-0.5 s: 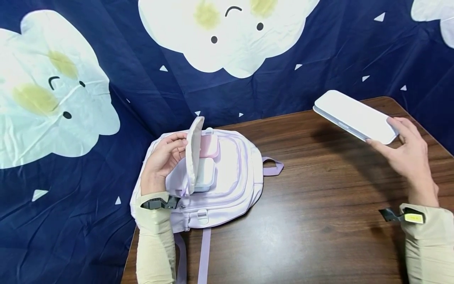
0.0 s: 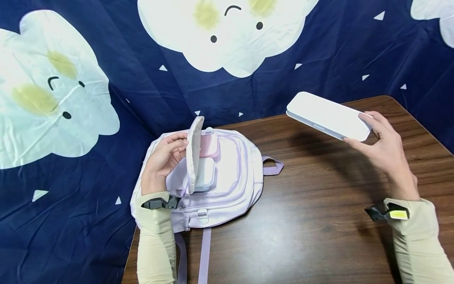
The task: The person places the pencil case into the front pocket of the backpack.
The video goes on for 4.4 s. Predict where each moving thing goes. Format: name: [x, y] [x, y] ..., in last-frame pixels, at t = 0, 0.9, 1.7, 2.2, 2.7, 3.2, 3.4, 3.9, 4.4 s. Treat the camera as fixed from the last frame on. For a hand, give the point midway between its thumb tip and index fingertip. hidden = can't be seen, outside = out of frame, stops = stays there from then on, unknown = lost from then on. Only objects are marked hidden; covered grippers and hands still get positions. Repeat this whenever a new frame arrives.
white pencil case: [328, 116] [285, 130] [248, 152] [232, 153] [223, 152] [214, 150] [215, 150] [214, 153] hidden
left hand: [182, 140] [183, 140] [186, 139] [187, 139] [191, 139] stops
right hand: [349, 127] [304, 138] [265, 155] [249, 156] [231, 154] [211, 152] [216, 151] [225, 162] unknown

